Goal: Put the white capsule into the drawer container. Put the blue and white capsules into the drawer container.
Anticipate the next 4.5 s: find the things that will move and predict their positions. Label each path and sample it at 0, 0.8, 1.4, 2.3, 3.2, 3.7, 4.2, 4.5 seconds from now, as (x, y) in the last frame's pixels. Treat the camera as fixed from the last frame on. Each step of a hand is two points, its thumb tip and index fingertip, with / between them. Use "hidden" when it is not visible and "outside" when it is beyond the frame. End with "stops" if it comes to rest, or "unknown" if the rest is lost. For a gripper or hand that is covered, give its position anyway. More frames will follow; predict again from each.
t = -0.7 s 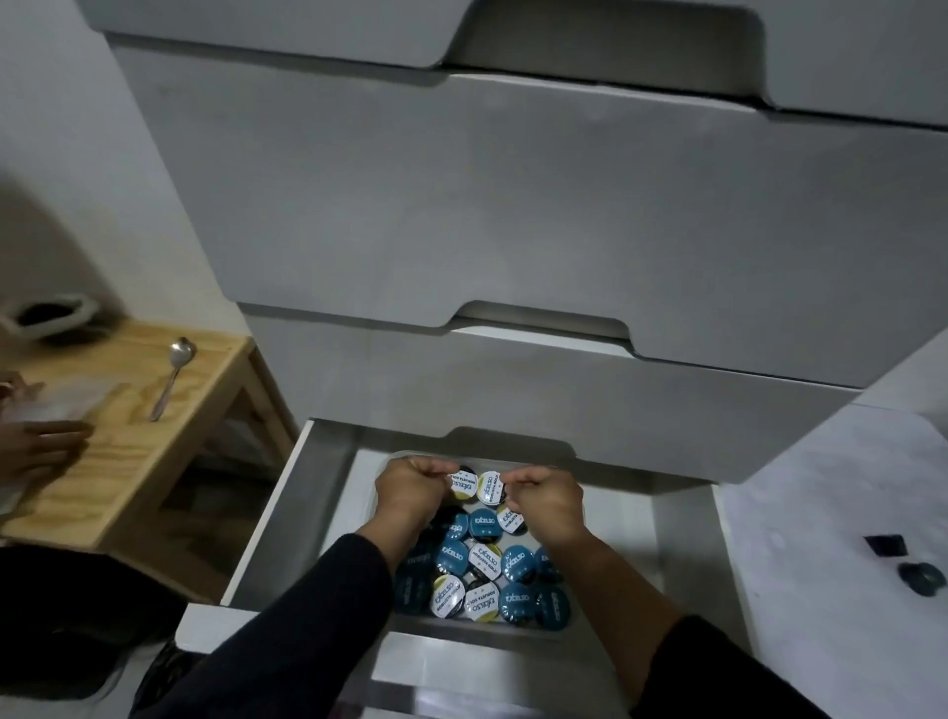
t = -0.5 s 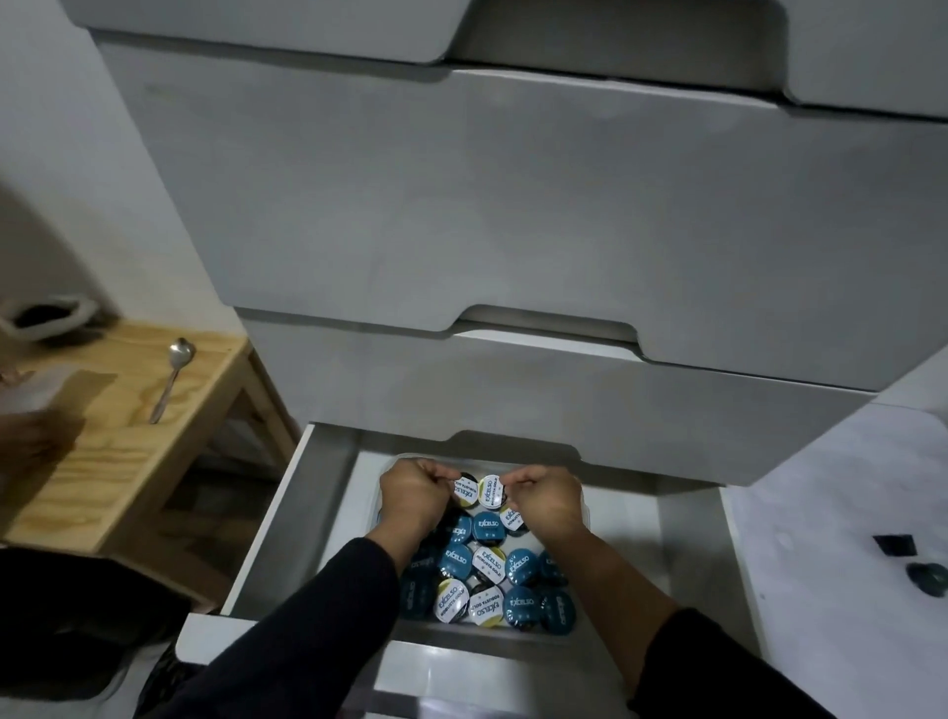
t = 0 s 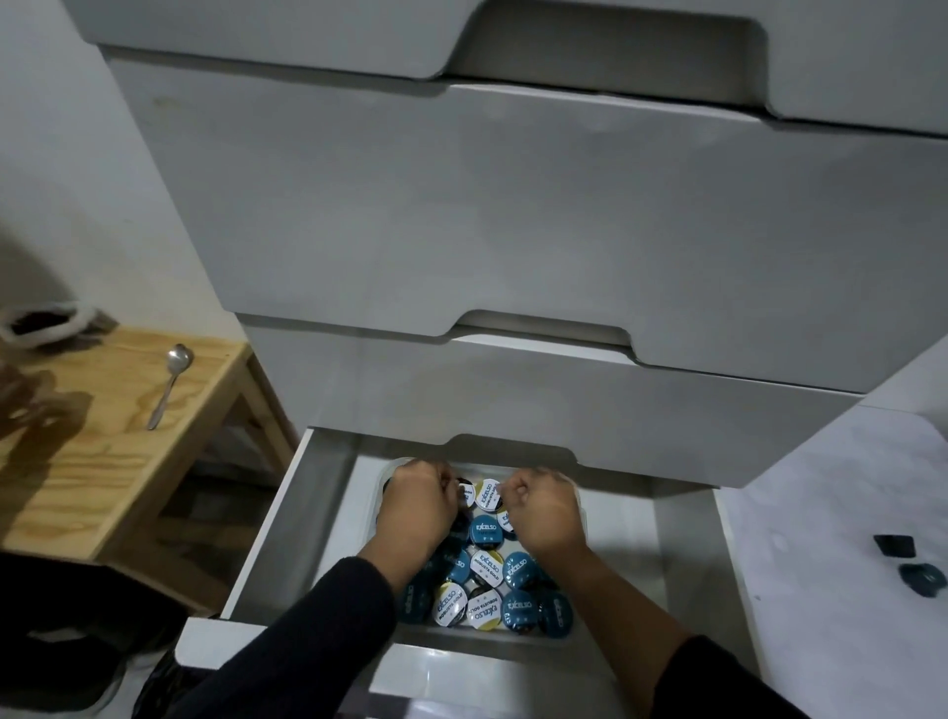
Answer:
white-lidded capsule: (465, 494) (435, 483) stops
white-lidded capsule: (489, 495) (468, 493) stops
blue-lidded capsule: (895, 546) (895, 546) (895, 546) (921, 552) (942, 565) (911, 493) (671, 543) (532, 520)
white-lidded capsule: (923, 580) (923, 580) (933, 575) (947, 567) outside outside (738, 536) (579, 531)
left hand: (452, 475)/(454, 473) (623, 556)/(602, 496) (890, 539)/(872, 494) (923, 525)/(917, 535) (924, 555)/outside (897, 498)/(914, 476) (655, 550)/(666, 519) (516, 527)/(525, 502)
right hand: (502, 482)/(504, 496) (650, 522)/(646, 507) (915, 585)/(913, 559) outside/(930, 549) outside outside (753, 543)/(752, 534) (598, 544)/(592, 532)

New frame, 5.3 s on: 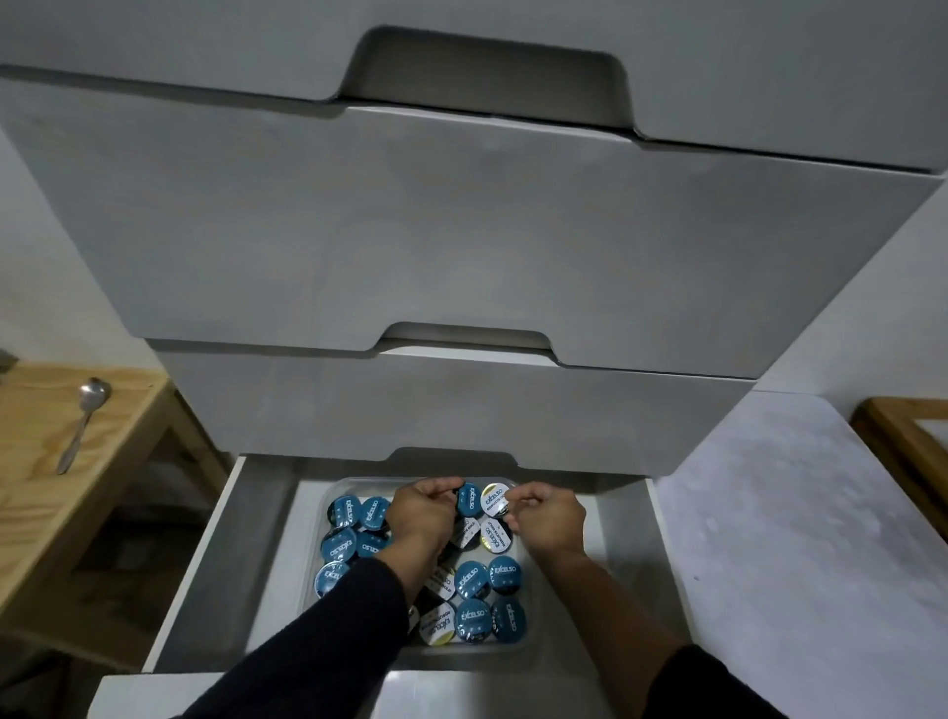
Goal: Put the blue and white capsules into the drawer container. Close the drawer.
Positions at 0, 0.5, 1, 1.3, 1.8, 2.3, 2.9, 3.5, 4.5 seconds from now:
light gray drawer: (422, 682) (422, 682) (422, 682) (422, 682) (422, 682) (422, 682) (422, 682) (442, 629) (448, 472)
left hand: (449, 490)/(461, 479) (439, 500)/(458, 492) (447, 500)/(449, 496) (445, 488)/(449, 499) (438, 517)/(427, 492) (390, 566)/(360, 525) outside (366, 716)/(198, 694) (385, 503)/(277, 481)
right hand: (515, 512)/(501, 503) (510, 507)/(490, 502) (506, 504)/(495, 518) (503, 499)/(499, 507) (478, 532)/(498, 492) (486, 555)/(510, 506) outside (455, 712)/(595, 713) (463, 503)/(563, 497)

